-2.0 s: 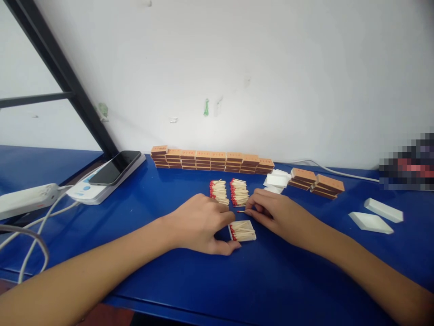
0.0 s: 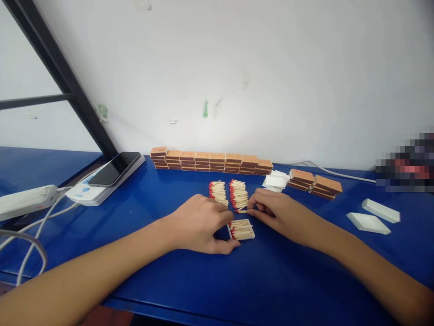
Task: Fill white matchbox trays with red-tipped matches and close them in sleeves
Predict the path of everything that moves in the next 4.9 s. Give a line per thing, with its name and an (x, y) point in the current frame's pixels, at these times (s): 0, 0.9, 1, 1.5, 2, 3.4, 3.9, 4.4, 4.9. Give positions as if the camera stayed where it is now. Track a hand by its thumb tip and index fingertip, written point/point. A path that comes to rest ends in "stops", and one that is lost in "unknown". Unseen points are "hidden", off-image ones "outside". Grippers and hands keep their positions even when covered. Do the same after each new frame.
left hand: (237, 244)/(222, 229) (238, 244)/(221, 230) (238, 244)/(221, 230) (237, 247)/(223, 229) (237, 245)/(222, 230) (237, 245)/(221, 230) (236, 243)/(228, 229) (235, 234)/(218, 225) (233, 235)/(220, 225)
right hand: (251, 209)/(255, 215) (249, 218)/(255, 224) (250, 211)/(252, 215) (250, 212)/(255, 218) (252, 214)/(257, 221) (248, 210)/(247, 210) (251, 206)/(254, 211) (245, 218)/(250, 223) (247, 219)/(248, 225)

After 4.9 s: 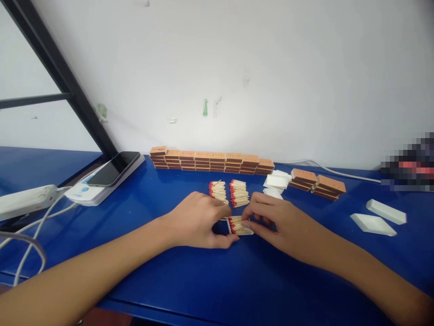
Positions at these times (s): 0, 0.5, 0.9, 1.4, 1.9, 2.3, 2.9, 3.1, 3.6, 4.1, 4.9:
right hand: (248, 220)/(248, 226) (248, 223)/(251, 230) (249, 223)/(251, 229) (250, 207)/(249, 211) (247, 212)/(250, 217) (249, 212)/(255, 218) (251, 209)/(255, 214) (252, 209)/(256, 215) (250, 218)/(253, 226) (251, 208)/(246, 207) (250, 214)/(255, 220)

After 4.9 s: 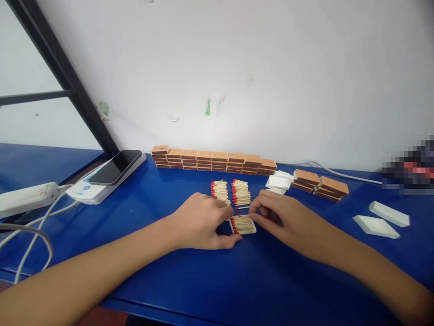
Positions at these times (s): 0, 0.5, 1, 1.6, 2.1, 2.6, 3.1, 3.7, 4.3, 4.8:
right hand: (253, 214)/(257, 221) (252, 208)/(248, 211) (251, 210)/(254, 215) (252, 207)/(246, 206) (252, 207)/(247, 211) (251, 207)/(248, 208) (248, 219)/(250, 224) (252, 225)/(250, 230) (251, 224)/(249, 229) (249, 223)/(256, 230)

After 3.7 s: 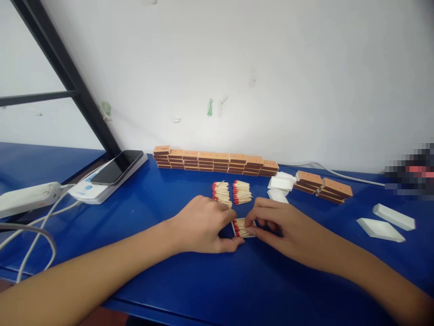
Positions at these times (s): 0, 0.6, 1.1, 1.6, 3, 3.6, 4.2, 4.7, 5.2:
white matchbox tray filled with matches: (244, 228) (246, 230) (246, 230) (247, 231) (244, 202) (249, 205) hidden hidden hidden
orange matchbox sleeve: (309, 178) (309, 178) (309, 178) (309, 178) (266, 201) (255, 205) (287, 165) (273, 161) (274, 161)
left hand: (241, 241)/(227, 226) (241, 243)/(231, 226) (242, 243)/(230, 227) (241, 244)/(229, 227) (239, 213)/(232, 202) (244, 221)/(241, 197) (244, 210)/(238, 194) (235, 200)/(231, 194) (223, 186)/(220, 183)
right hand: (254, 226)/(252, 232) (253, 225)/(251, 230) (251, 225)/(258, 232) (252, 220)/(262, 228) (264, 211)/(261, 196) (256, 217)/(251, 200) (285, 169)/(284, 159) (275, 161)/(276, 153) (289, 181)/(302, 185)

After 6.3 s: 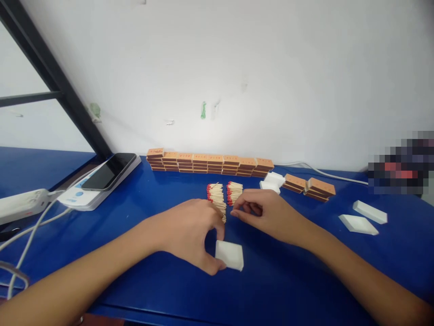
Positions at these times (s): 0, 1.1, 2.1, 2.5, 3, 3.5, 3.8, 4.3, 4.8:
white matchbox tray: (229, 255) (206, 238) stops
red-tipped match: hidden (215, 225) (208, 238) (208, 238) hidden hidden hidden hidden hidden
left hand: (220, 266)/(221, 249) (195, 250)/(197, 230) (199, 249)/(199, 232) (198, 249)/(198, 232) (199, 245)/(200, 228) (203, 248)/(201, 228) (203, 248)/(200, 227) (204, 249)/(200, 230) (203, 252)/(198, 233)
right hand: (235, 210)/(238, 216) (226, 222)/(227, 228) (224, 221)/(227, 226) (223, 225)/(225, 229) (225, 225)/(226, 228) (218, 229)/(221, 233) (221, 231)/(222, 234) (219, 234)/(218, 240) (229, 221)/(231, 226)

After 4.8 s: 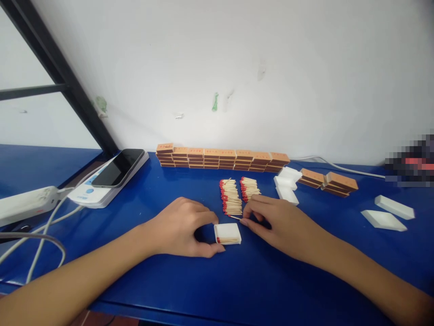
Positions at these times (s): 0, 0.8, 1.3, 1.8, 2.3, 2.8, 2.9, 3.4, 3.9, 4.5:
right hand: (246, 217)/(249, 222) (245, 215)/(247, 220) (245, 213)/(239, 216) (245, 215)/(248, 220) (243, 212)/(242, 216) (243, 214)/(244, 218) (244, 214)/(247, 220) (238, 222)/(241, 227) (245, 212)/(246, 217) (244, 209)/(241, 212)

